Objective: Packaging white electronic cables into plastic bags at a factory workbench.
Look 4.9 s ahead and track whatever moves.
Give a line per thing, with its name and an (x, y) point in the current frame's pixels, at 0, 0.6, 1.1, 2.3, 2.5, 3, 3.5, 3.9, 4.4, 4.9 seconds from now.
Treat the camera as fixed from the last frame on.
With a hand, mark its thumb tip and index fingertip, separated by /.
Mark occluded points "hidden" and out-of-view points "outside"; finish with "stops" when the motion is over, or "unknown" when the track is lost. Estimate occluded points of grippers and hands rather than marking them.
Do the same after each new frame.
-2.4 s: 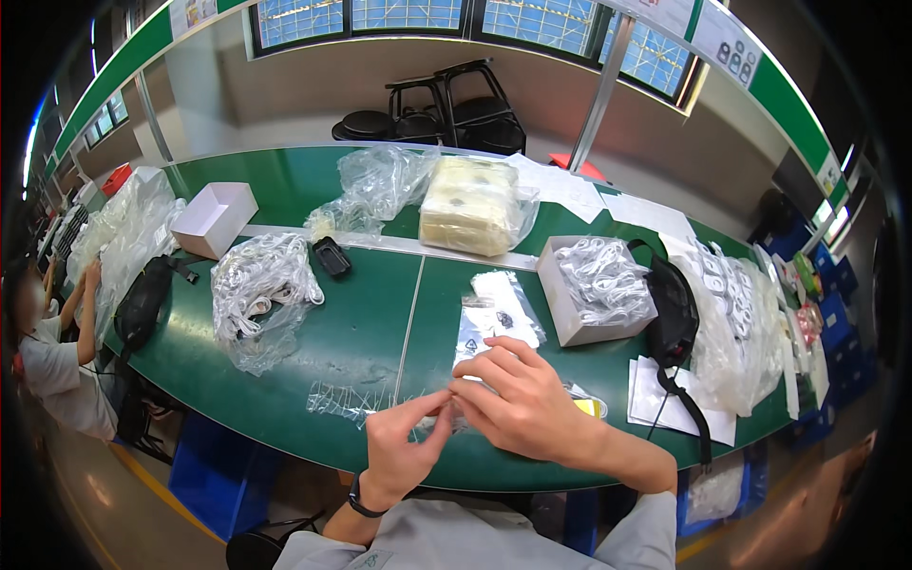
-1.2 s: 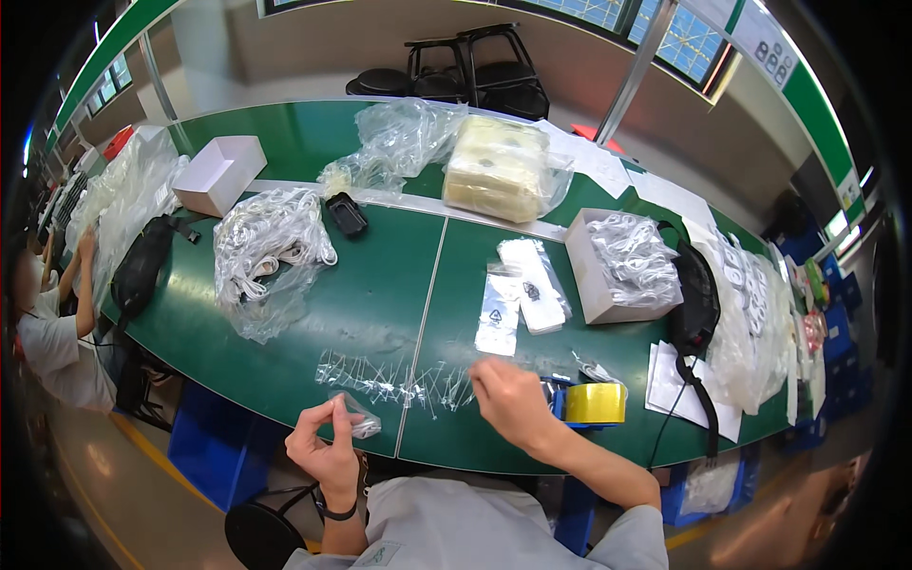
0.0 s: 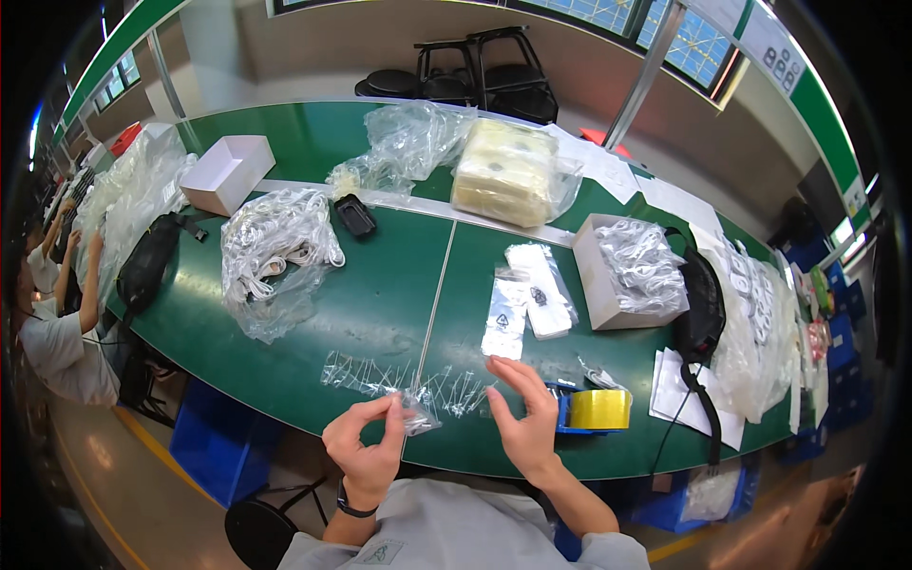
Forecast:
white cable in small clear bag: (416, 418) (421, 416) (452, 419) (467, 421) (470, 422) (482, 444) (484, 464) (489, 469) (499, 445) (494, 432)
left hand: (393, 399)/(392, 397) (399, 399)/(397, 397) (438, 406)/(434, 405) (450, 411)/(452, 412) (456, 416)/(455, 414) (461, 430)/(466, 420) (459, 453)/(473, 449) (455, 458)/(471, 462) (465, 448)/(485, 442) (499, 431)/(506, 411)
right hand: (497, 390)/(495, 359) (513, 398)/(502, 391) (470, 422)/(473, 406) (487, 415)/(493, 406) (490, 414)/(490, 408) (504, 424)/(503, 418) (524, 461)/(512, 458) (531, 471)/(516, 468) (529, 459)/(522, 447) (510, 434)/(508, 425)

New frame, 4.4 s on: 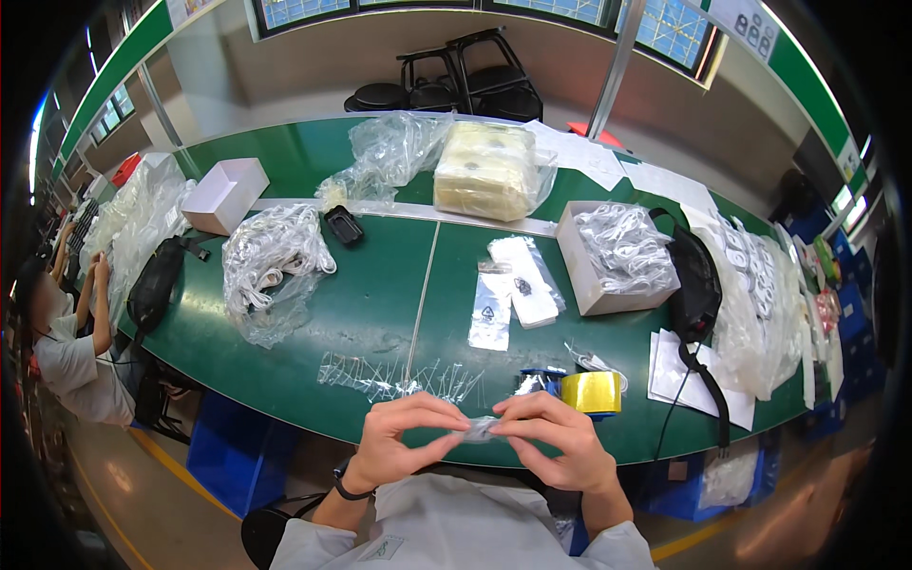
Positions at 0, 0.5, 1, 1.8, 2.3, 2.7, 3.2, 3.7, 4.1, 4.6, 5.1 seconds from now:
white cable in small clear bag: (479, 429) (475, 417) (500, 418) hidden hidden hidden hidden hidden hidden hidden hidden
white cable in small clear bag: (596, 362) (596, 362) (596, 362) (596, 362) (599, 362) (597, 360) (607, 344) (596, 337) (480, 409) (451, 387) (456, 398)
left hand: (448, 434)/(464, 426) (481, 416)/(485, 396) (480, 403)/(486, 396) (418, 404)/(426, 404) (426, 397)/(436, 399) (422, 398)/(432, 400) (421, 397)/(431, 399) (445, 381)/(455, 365) (466, 370)/(482, 356) (471, 374)/(476, 367) (458, 377)/(464, 369)
right hand: (511, 442)/(500, 430) (493, 419)/(489, 410) (526, 392)/(524, 386) (582, 324)/(589, 316) (595, 353)/(597, 349) (606, 379)/(601, 355) (613, 356)/(617, 350) (599, 357)/(592, 339) (488, 414)/(466, 394) (498, 363)/(504, 336) (478, 371)/(475, 360)

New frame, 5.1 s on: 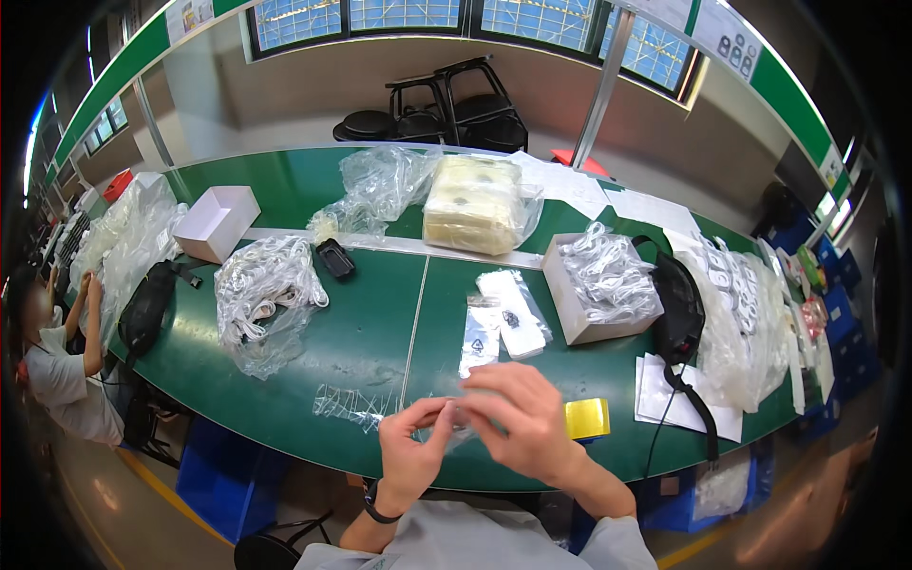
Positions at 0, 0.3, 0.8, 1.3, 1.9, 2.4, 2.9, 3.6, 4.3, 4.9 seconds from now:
white cable in small clear bag: (453, 430) (445, 431) (453, 439) (467, 453) (464, 472) (454, 481) (449, 478) (458, 478) (464, 482) (457, 470)
left hand: (452, 409)/(457, 401) (454, 414)/(453, 398) (464, 430)/(462, 417) (473, 447)/(469, 442) (469, 465)/(466, 456) (464, 471)/(463, 467) (458, 466)/(457, 459) (467, 471)/(464, 464) (471, 476)/(470, 471) (461, 456)/(465, 452)
right hand: (471, 404)/(469, 394) (468, 410)/(467, 396) (477, 425)/(480, 418) (487, 445)/(492, 442) (480, 461)/(487, 458) (473, 463)/(475, 462) (469, 458)/(470, 450) (473, 465)/(477, 457) (479, 470)/(486, 465) (488, 439)/(494, 443)

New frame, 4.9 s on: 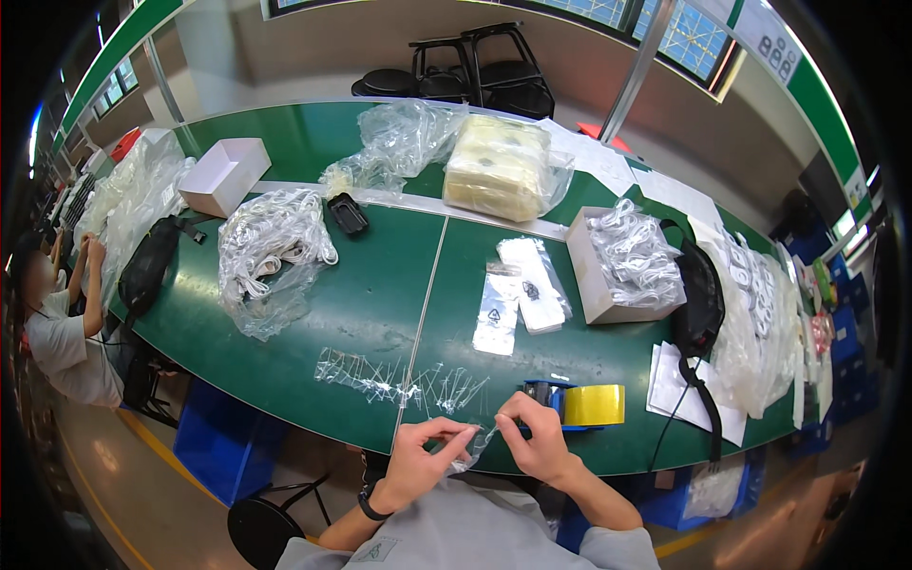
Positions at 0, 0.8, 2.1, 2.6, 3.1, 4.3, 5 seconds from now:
white cable in small clear bag: (465, 450) (420, 430) (423, 434) (446, 426) (456, 421) (477, 427) (482, 460)
left hand: (468, 435)/(473, 430) (404, 414)/(406, 413) (409, 421)/(410, 418) (430, 418)/(431, 413) (439, 412)/(440, 409) (455, 406)/(459, 401) (454, 440)/(461, 437)
right hand: (499, 418)/(505, 423) (510, 385)/(510, 389) (481, 442)/(480, 408) (463, 431)/(465, 420) (449, 437)/(459, 410) (497, 403)/(493, 397) (508, 440)/(498, 437)

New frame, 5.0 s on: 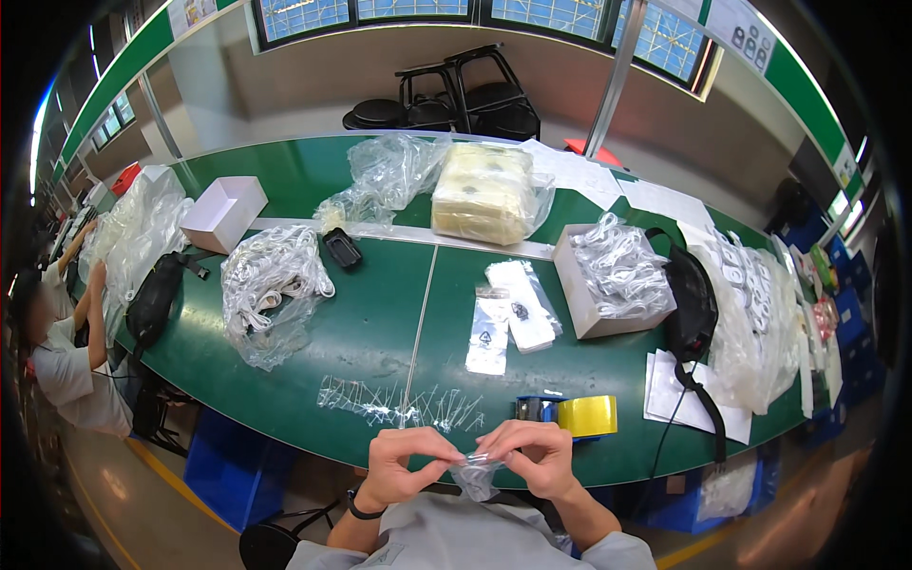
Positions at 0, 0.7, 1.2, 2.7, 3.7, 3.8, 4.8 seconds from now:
white cable in small clear bag: (475, 475) (462, 467) (462, 458) (474, 433) (487, 456) stops
left hand: (448, 457)/(454, 453) (440, 451)/(441, 450) (438, 451)/(444, 446) (443, 430)/(440, 417) (471, 437)/(477, 432) (471, 433)/(481, 433) (475, 435)/(484, 425)
right hand: (498, 454)/(488, 452) (495, 468)/(481, 459) (495, 475)/(485, 454) (493, 432)/(492, 429) (496, 440)/(497, 436) (499, 437)/(500, 435) (515, 436)/(512, 429)

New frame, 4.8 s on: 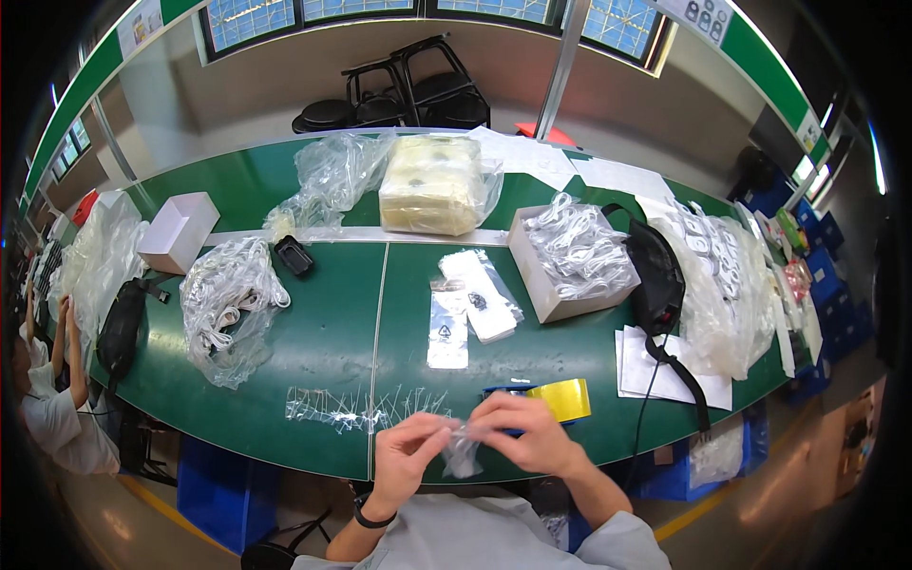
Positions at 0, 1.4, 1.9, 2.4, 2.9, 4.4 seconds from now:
flat clear bag with recycling symbol: (447, 326) (442, 323) (443, 317) (448, 272) (460, 279) (510, 237)
left hand: (443, 433)/(451, 422) (376, 422)/(388, 418) (331, 411)/(341, 406) (304, 407)/(314, 401) (230, 327)/(227, 313) (468, 316)/(475, 294)
right hand: (483, 430)/(479, 423) (462, 357)/(445, 323) (469, 333)/(467, 327) (475, 288)/(466, 279) (487, 296)/(480, 290) (511, 244)/(513, 250)

